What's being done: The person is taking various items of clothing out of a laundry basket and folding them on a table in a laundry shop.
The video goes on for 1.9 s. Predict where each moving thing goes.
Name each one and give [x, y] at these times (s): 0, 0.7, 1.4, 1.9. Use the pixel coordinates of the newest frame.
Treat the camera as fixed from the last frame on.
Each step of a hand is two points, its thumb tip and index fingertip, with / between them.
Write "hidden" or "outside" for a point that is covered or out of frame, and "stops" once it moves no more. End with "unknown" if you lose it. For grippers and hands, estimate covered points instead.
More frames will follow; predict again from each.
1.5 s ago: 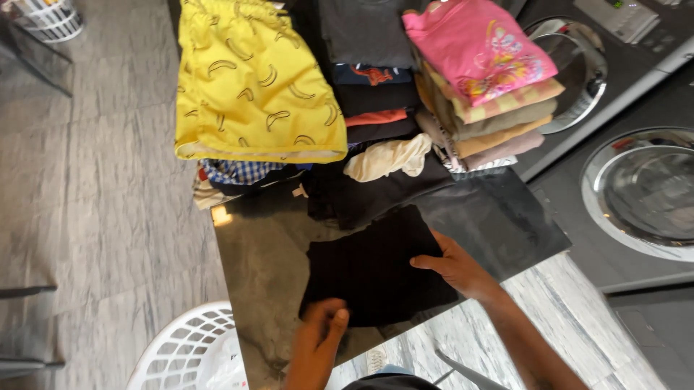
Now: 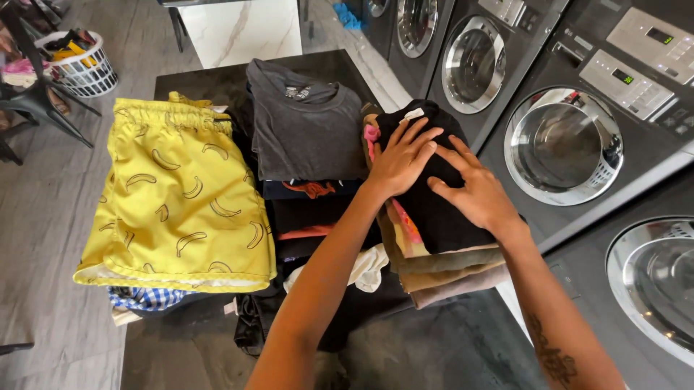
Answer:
folded black garment: [439, 179] [387, 189] hidden hidden
left hand: [432, 143]/[439, 130] [314, 315]/[327, 290] outside outside
right hand: [428, 183]/[432, 148] [392, 231]/[396, 200] outside outside

